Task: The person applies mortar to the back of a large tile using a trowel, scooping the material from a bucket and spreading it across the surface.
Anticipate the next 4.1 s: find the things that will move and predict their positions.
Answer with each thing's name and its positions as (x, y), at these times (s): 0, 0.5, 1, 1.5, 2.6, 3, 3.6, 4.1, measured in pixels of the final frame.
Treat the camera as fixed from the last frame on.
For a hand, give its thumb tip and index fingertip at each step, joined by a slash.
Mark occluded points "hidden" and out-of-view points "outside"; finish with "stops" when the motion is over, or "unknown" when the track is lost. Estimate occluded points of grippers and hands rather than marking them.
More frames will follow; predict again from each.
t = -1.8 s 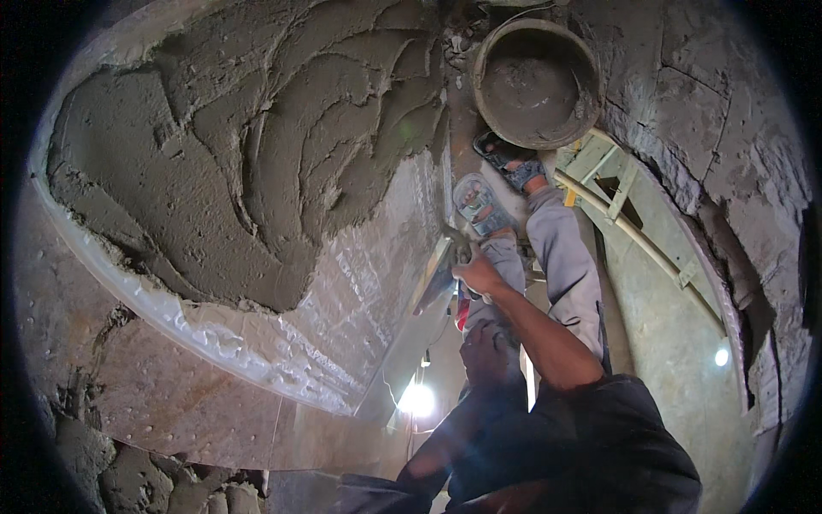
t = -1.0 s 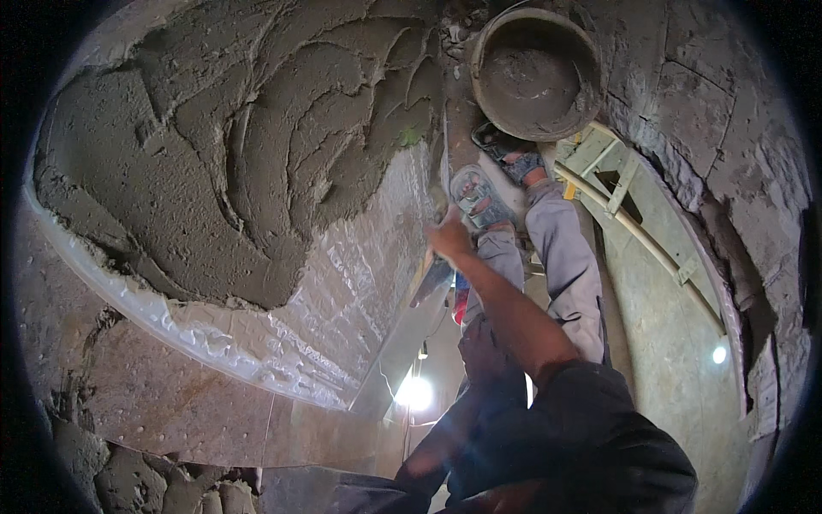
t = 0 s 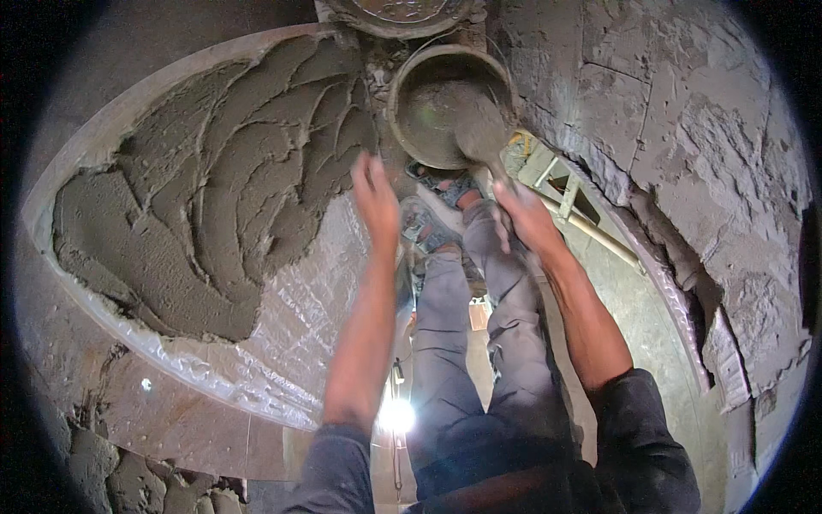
mortar bucket with wire handle: (450, 108) (457, 116) (438, 151) (447, 323) (423, 406) (423, 465) (444, 452) outside
mortar trowel: (485, 144) (470, 174) (489, 185) (496, 224) (544, 395) (614, 400) (591, 467) (507, 339)
left hand: (380, 166)/(368, 158) (415, 99)/(407, 91) (432, 150)/(416, 117) (411, 279)/(383, 224) (305, 355)/(299, 321) (306, 403)/(294, 360) (356, 405)/(336, 361) (368, 505)/(333, 449)
right hand: (495, 186)/(489, 193) (479, 196)/(484, 182) (523, 226)/(540, 205) (544, 279)/(552, 263) (563, 446)/(581, 418) (621, 444)/(640, 432) (644, 480)/(653, 467) (571, 386)/(578, 343)

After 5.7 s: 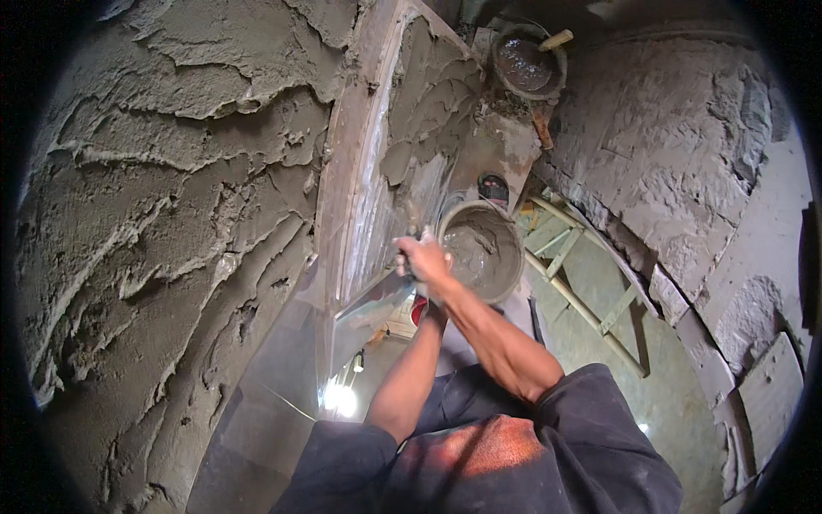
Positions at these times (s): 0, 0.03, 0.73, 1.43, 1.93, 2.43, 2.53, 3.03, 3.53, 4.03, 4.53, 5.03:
mortar bucket with wire handle: (480, 252) (479, 253) (475, 254) (478, 253) (478, 236) (492, 222) (490, 222) (499, 211) (475, 228) (466, 232) (466, 233) (476, 226)
mortar trowel: (412, 218) (408, 220) (410, 200) (366, 210) (540, 260) (511, 202) (514, 203) (511, 210) (483, 241) (474, 256) (476, 183) (417, 228)
left hand: (443, 258)/(438, 254) (442, 259)/(437, 255) (443, 261)/(439, 253) (447, 260)/(442, 254) (446, 242)/(442, 232) (487, 212)/(479, 197) (487, 211)/(481, 194) (497, 213)/(488, 194) (472, 223)/(466, 207) (429, 235)/(425, 224) (434, 240)/(432, 234) (447, 244)/(447, 242)
right hand: (397, 239)/(407, 232) (391, 243)/(404, 234) (384, 236)/(416, 211) (341, 265)/(366, 254) (558, 288)/(568, 273) (539, 219)/(530, 196) (538, 222)/(531, 201) (535, 226)/(535, 217) (511, 251)/(509, 244) (504, 264)/(505, 253) (501, 216)/(503, 204) (437, 265)/(451, 236)

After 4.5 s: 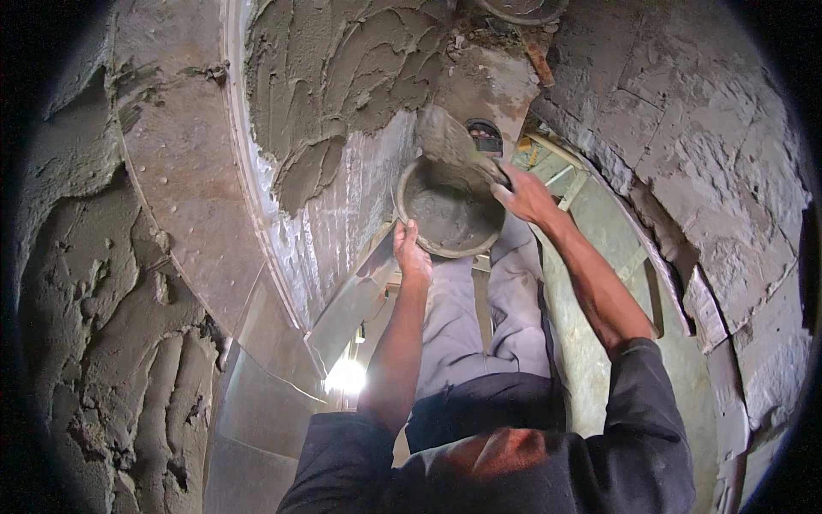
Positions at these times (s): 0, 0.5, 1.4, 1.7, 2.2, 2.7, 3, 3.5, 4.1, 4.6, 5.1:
mortar bucket with wire handle: (451, 206) (462, 195) (417, 308) (380, 337) (383, 350) (380, 339) (384, 353) (358, 372) (362, 373) (374, 302) (467, 149)
mortar trowel: (456, 145) (379, 223) (465, 177) (416, 177) (403, 191) (419, 139) (387, 184) (367, 246) (363, 215) (474, 251) (520, 205)
left hand: (410, 221)/(408, 211) (427, 223)/(428, 218) (370, 351)/(360, 343) (324, 396)/(307, 368) (319, 399)/(312, 378) (313, 395)/(306, 366) (327, 411)/(310, 378) (296, 435)/(287, 403) (297, 434)/(289, 400) (318, 365)/(302, 338) (435, 165)/(419, 149)
right hand: (494, 189)/(496, 170) (412, 269)/(427, 226) (468, 203)/(484, 182) (405, 219)/(420, 216) (405, 206)/(417, 199) (431, 167)/(429, 172) (398, 222)/(402, 219) (394, 286)/(400, 262) (372, 269)/(381, 250) (461, 264)/(481, 245) (558, 246)/(566, 226)

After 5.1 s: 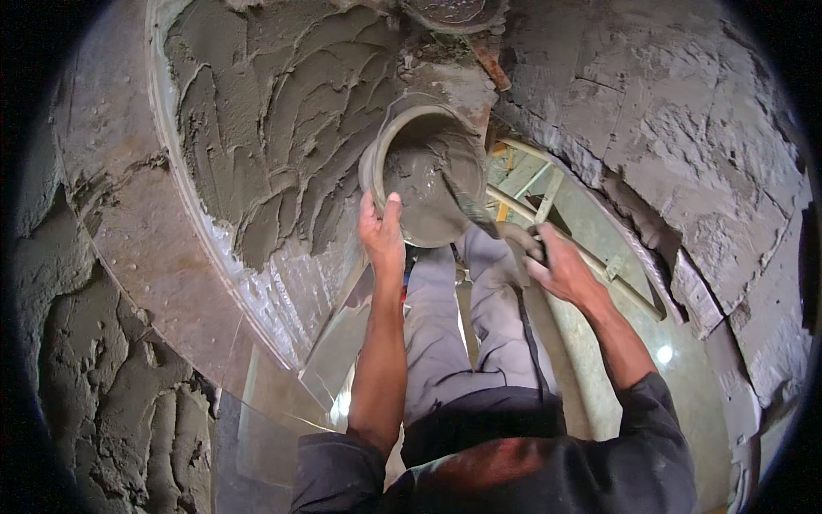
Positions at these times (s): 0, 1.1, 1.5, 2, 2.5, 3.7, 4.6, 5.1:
mortar bucket with wire handle: (424, 175) (540, 330) (564, 456) outside hidden hidden hidden hidden
mortar trowel: (485, 221) (477, 334) (617, 391) outside outside outside hidden outside
left hand: (393, 196)/(378, 182) (498, 328)/(462, 240) (492, 501)/(451, 454) unknown
right hand: (529, 256)/(536, 235) (500, 373)/(493, 359) (593, 424)/(567, 406) (549, 502)/(567, 481) outside outside unknown

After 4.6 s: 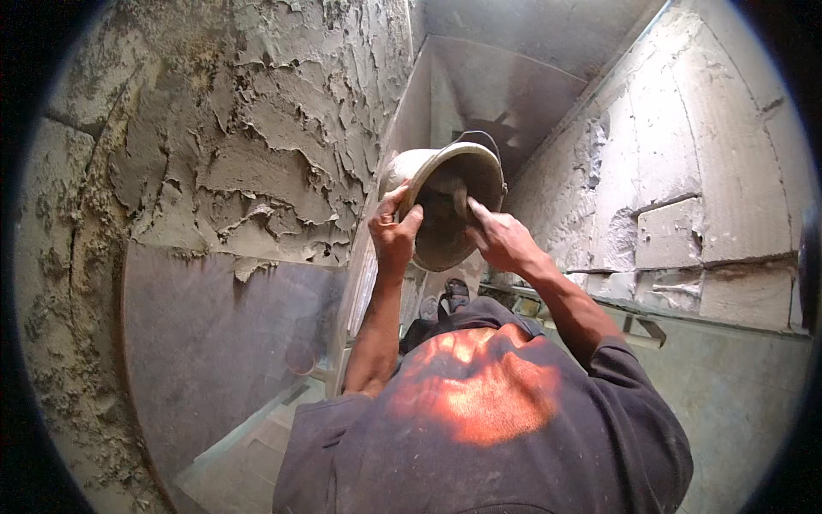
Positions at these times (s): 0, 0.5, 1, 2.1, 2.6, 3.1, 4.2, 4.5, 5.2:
mortar bucket with wire handle: (446, 203) (442, 190) (440, 174) (459, 196) (470, 193) (475, 198) (442, 265) (439, 317) (416, 375)
mortar trowel: (456, 197) (468, 218) (536, 254) (530, 203) (480, 206) (499, 228) (468, 256) (456, 275) (441, 297)
left hand: (414, 207)/(407, 186) (403, 194)/(395, 173) (391, 174)/(382, 160) (434, 185)/(431, 165) (446, 189)/(441, 166) (488, 204)/(487, 182) (412, 286)/(401, 279) (421, 342)/(411, 334) (392, 392)/(381, 389)
right hand: (476, 236)/(472, 205) (503, 268)/(503, 238) (553, 299)/(557, 276) (564, 238)/(569, 228) (507, 245)/(510, 235) (507, 244)/(507, 232) (499, 264)/(500, 252) (480, 271)/(480, 261) (459, 285)/(459, 281)

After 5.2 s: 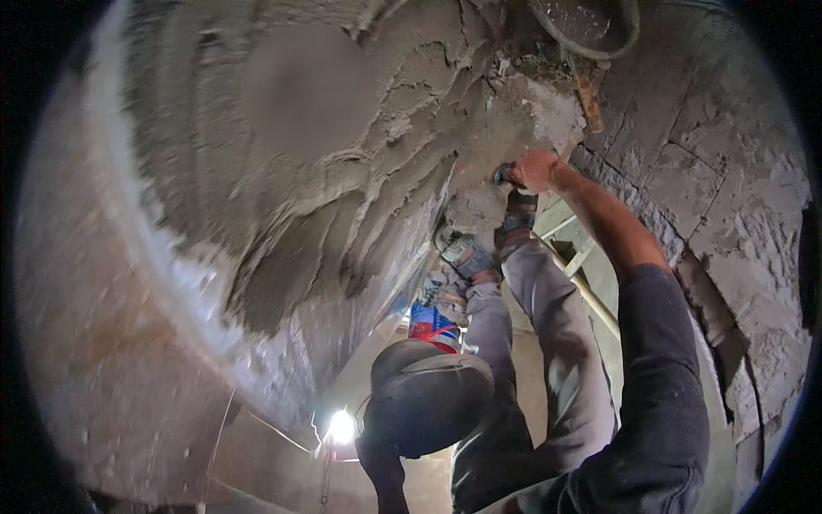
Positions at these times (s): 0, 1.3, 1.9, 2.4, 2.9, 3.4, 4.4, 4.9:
mortar bucket with wire handle: (430, 396) (467, 395) (454, 383) (465, 380) (468, 386) (480, 386) (481, 378) (481, 372)
mortar trowel: (482, 199) (341, 336) (479, 171) (456, 204) (416, 264) (327, 277) (453, 192) (475, 61)
left hand: (391, 442)/(374, 432) (428, 447)/(411, 431) (420, 441)/(397, 424) (422, 439)/(395, 420) (428, 442)/(413, 419) (440, 443)/(425, 416) (442, 432)/(428, 410) (443, 428)/(425, 402)
right hand: (522, 182)/(521, 172) (456, 295)/(417, 255) (518, 161)/(508, 152) (482, 191)/(481, 190) (447, 224)/(444, 217) (432, 255)/(434, 222) (584, 203)/(588, 153) (564, 96)/(528, 32)

